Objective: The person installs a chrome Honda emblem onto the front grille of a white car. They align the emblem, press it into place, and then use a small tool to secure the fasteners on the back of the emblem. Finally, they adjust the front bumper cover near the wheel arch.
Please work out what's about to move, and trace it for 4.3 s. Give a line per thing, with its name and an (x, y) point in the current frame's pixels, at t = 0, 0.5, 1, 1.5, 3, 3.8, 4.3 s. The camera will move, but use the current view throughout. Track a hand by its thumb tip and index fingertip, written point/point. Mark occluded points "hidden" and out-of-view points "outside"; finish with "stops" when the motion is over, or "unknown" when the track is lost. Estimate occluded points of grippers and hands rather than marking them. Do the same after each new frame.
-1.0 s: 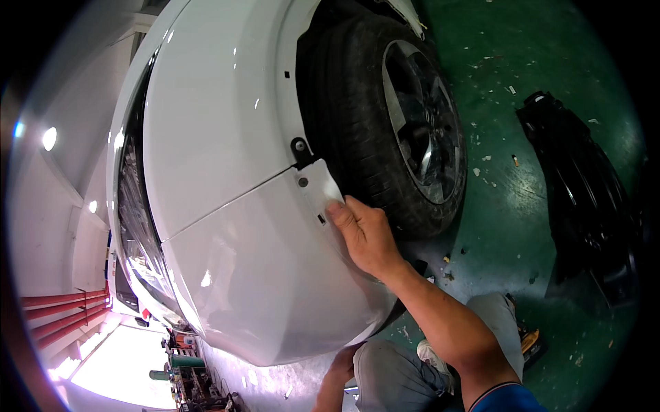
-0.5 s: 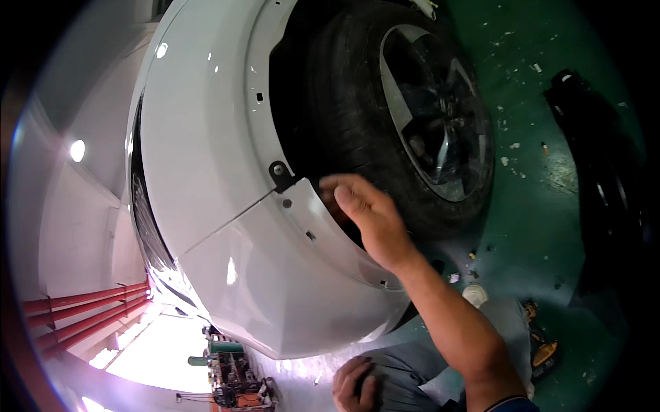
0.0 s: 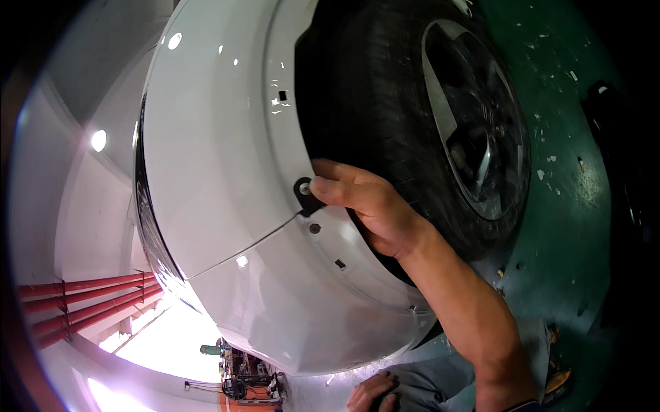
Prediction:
white front bumper cover: (299, 299) (297, 303) (294, 303) (297, 302) (295, 306) (270, 345) (261, 342)
left hand: (394, 393)/(393, 383) (398, 390)/(397, 381) (405, 388)/(403, 377) (409, 388)/(407, 379) (321, 384)/(305, 376) (274, 410)/(273, 402) (255, 338)/(278, 353)
right hand: (314, 180)/(283, 178) (316, 233)/(283, 186) (325, 235)/(282, 182) (315, 227)/(298, 188) (394, 209)/(384, 215) (434, 269)/(436, 268) (231, 320)/(254, 338)

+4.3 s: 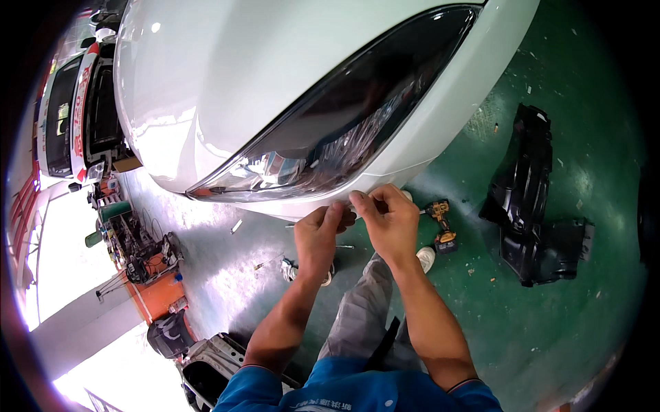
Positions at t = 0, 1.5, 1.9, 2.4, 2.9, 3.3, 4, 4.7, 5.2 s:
white front bumper cover: (325, 204) (360, 195) (359, 183) (361, 185) (349, 187) (353, 182) (331, 170) (295, 166) (296, 170)
left hand: (336, 202)/(346, 210) (321, 197)/(318, 222) (325, 206)/(321, 217) (314, 205)/(309, 206) (307, 188)/(309, 200) (298, 189)/(305, 198) (293, 209)/(297, 213) (283, 214)/(277, 226) (299, 217)/(292, 227)
right hand: (357, 194)/(370, 203) (300, 231)/(329, 236) (314, 231)/(335, 233) (292, 233)/(313, 229) (426, 160)/(419, 161) (439, 135)/(434, 129) (424, 181)/(414, 178) (366, 189)/(355, 191) (362, 191)/(345, 183)

